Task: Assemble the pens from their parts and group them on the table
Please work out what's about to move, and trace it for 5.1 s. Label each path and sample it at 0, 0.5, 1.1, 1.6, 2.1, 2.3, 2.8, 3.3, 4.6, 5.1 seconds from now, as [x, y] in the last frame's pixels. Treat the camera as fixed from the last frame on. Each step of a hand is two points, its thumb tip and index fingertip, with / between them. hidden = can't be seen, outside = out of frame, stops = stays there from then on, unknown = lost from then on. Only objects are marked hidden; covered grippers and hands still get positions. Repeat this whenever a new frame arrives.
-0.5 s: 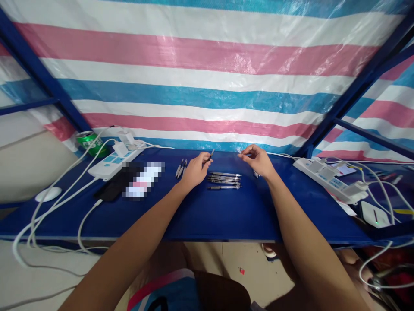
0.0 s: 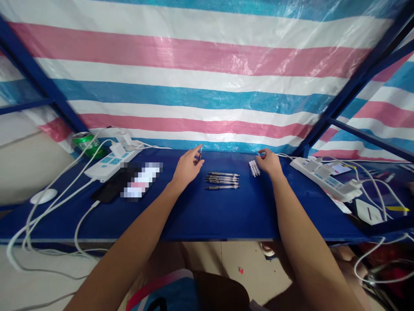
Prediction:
clear pen with dark grip: [198, 156] [192, 161] [184, 168] stops
clear pen with dark grip: [223, 174] [223, 174] [223, 174] [220, 170] [220, 167] [221, 168] [220, 168] [215, 164] hidden [187, 166]
clear pen barrel: hidden hidden hidden hidden [232, 165] [232, 167] [231, 167] [232, 162] [260, 161] hidden
left hand: [202, 161]/[203, 146] [193, 167]/[193, 156] [212, 170]/[216, 166] [217, 172]/[221, 169] [218, 170]/[220, 170] [218, 171]/[221, 168] [217, 170]/[222, 166] [214, 167]/[218, 164] [210, 169]/[210, 161] [221, 180]/[225, 176]
right hand: [258, 157]/[258, 153] [256, 159]/[257, 160] [230, 170]/[229, 169] [226, 170]/[225, 171] [227, 169]/[227, 167] [226, 170]/[227, 168] [227, 168]/[227, 166] [231, 167]/[232, 161] [261, 161]/[262, 161] [260, 161]/[263, 161]

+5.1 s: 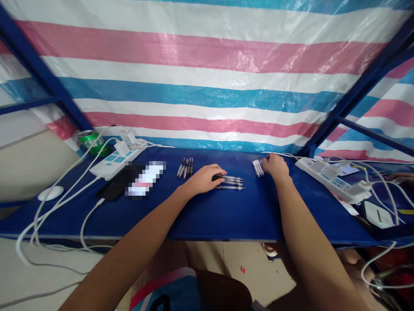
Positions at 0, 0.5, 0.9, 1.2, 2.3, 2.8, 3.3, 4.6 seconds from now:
clear pen with dark grip: [226, 177] [223, 164] [224, 164] [223, 165] [219, 164] [203, 162] hidden [194, 164]
clear pen with dark grip: [229, 181] [229, 181] [229, 181] [229, 181] [229, 181] [229, 181] [229, 181] [222, 169]
clear pen barrel: hidden [231, 164] [231, 164] [232, 165] [239, 159] [264, 153] [266, 162] hidden
left hand: [224, 180]/[229, 176] [221, 165]/[225, 163] [222, 167]/[223, 165] [222, 167]/[224, 167] [216, 168]/[217, 166] [205, 167]/[208, 155] [201, 170]/[204, 163] [222, 172]/[223, 165]
right hand: [264, 161]/[267, 160] [231, 161]/[230, 167] [233, 162]/[235, 170] [233, 162]/[233, 166] [238, 164]/[238, 160] [261, 156]/[264, 151] [266, 162]/[267, 164] [229, 169]/[228, 171]

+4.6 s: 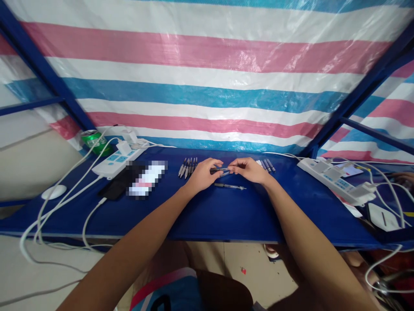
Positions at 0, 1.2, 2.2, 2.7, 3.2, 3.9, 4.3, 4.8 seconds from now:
clear pen with dark grip: [223, 169] [222, 169] [206, 165] [198, 164] [198, 164] [198, 164] hidden hidden
clear pen barrel: [234, 168] [235, 167] [272, 156] [269, 162] hidden hidden hidden hidden
left hand: [223, 172]/[224, 165] [224, 171]/[225, 170] [207, 167]/[208, 156] [226, 179]/[226, 176] [226, 176]/[229, 178] [222, 171]/[226, 170] stops
right hand: [230, 169]/[229, 171] [230, 172]/[228, 166] [270, 156]/[272, 156] [267, 161]/[271, 164] [238, 161]/[236, 162] [231, 171]/[231, 168] [233, 172]/[232, 169] [231, 172]/[229, 179]

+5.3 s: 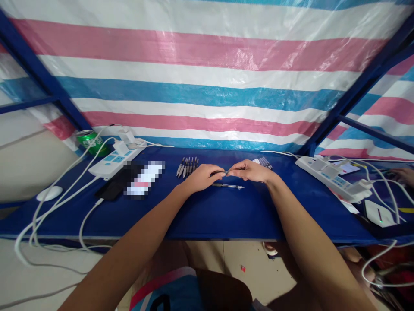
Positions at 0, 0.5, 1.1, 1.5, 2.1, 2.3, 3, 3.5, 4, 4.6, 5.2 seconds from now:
clear pen with dark grip: [224, 172] [224, 171] [223, 168] [223, 168] [222, 168] [222, 169] [210, 160] [207, 160] stops
clear pen barrel: hidden hidden [233, 168] [232, 167] [232, 166] [232, 167] [259, 149] [269, 158] hidden hidden hidden
left hand: [225, 175]/[226, 178] [226, 175]/[226, 172] [224, 173]/[226, 169] [224, 172]/[225, 173] [223, 171]/[224, 173] [223, 172]/[223, 175] [212, 165]/[212, 157] [206, 165]/[207, 158] [231, 185]/[232, 181] [217, 168]/[217, 168] [219, 169]/[219, 170]
right hand: [231, 175]/[228, 178] [230, 174]/[227, 177] [230, 168]/[231, 175] [230, 167]/[229, 170] [231, 168]/[230, 165] [230, 170]/[228, 167] [254, 149]/[255, 147] [268, 158]/[270, 160] [257, 156]/[255, 157] [258, 155]/[259, 160] [259, 149]/[256, 160]

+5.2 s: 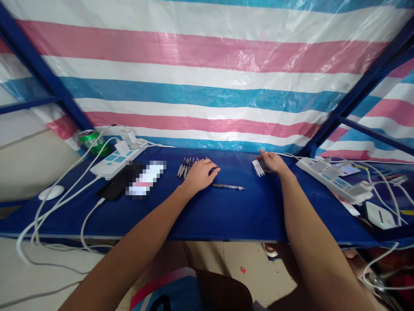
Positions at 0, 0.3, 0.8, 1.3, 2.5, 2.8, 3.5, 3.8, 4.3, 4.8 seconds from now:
clear pen with dark grip: [228, 187] [229, 186] [225, 168] [224, 164] [215, 161] [212, 165] hidden hidden hidden hidden
clear pen barrel: [238, 187] [238, 187] [233, 168] [236, 162] [244, 155] [252, 154] [233, 161] [226, 168] [227, 164] [229, 161]
left hand: [220, 170]/[220, 170] [231, 190]/[231, 186] [224, 172]/[227, 167] [220, 169]/[223, 167] [216, 167]/[217, 161] [214, 169]/[215, 161] [226, 169]/[229, 163] [221, 164]/[225, 166] [219, 162]/[222, 160] [226, 171]/[226, 170]
right hand: [260, 150]/[257, 161] [258, 151]/[256, 161] [232, 161]/[230, 167] [230, 165]/[231, 165] [243, 159]/[245, 156] [248, 155]/[250, 153] [233, 166]/[233, 163] [223, 173]/[222, 169] [228, 172]/[225, 171] [226, 162]/[228, 160]

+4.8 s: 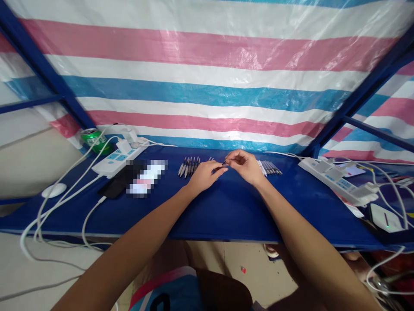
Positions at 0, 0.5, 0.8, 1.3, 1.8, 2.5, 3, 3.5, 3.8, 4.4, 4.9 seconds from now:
clear pen barrel: [230, 161] [228, 164] [228, 164] [273, 151] [271, 159] hidden hidden hidden hidden hidden hidden
pen section with white grip: [180, 169] [180, 169] [180, 169] [180, 169] [180, 169] hidden hidden hidden hidden hidden [210, 164]
white pen barrel: [257, 167] [257, 167] [257, 167] [257, 167] [257, 167] [256, 166] [251, 166] [248, 166] [243, 166] [232, 161] [228, 157]
left hand: [227, 170]/[227, 170] [226, 170]/[227, 170] [227, 171]/[224, 171] [223, 165]/[222, 171] [216, 162]/[216, 167] [188, 162]/[186, 155] [189, 158]/[187, 154] [209, 163]/[203, 166] [188, 160]/[184, 156] [183, 161]/[182, 150] [213, 160]/[217, 160]
right hand: [227, 161]/[229, 160] [226, 167]/[226, 164] [224, 168]/[223, 165] [269, 150]/[271, 149] [270, 158]/[271, 159] [257, 175]/[256, 159] [249, 174]/[250, 161] [244, 173]/[247, 163] [239, 175]/[241, 162] [230, 170]/[228, 155] [232, 164]/[228, 160]

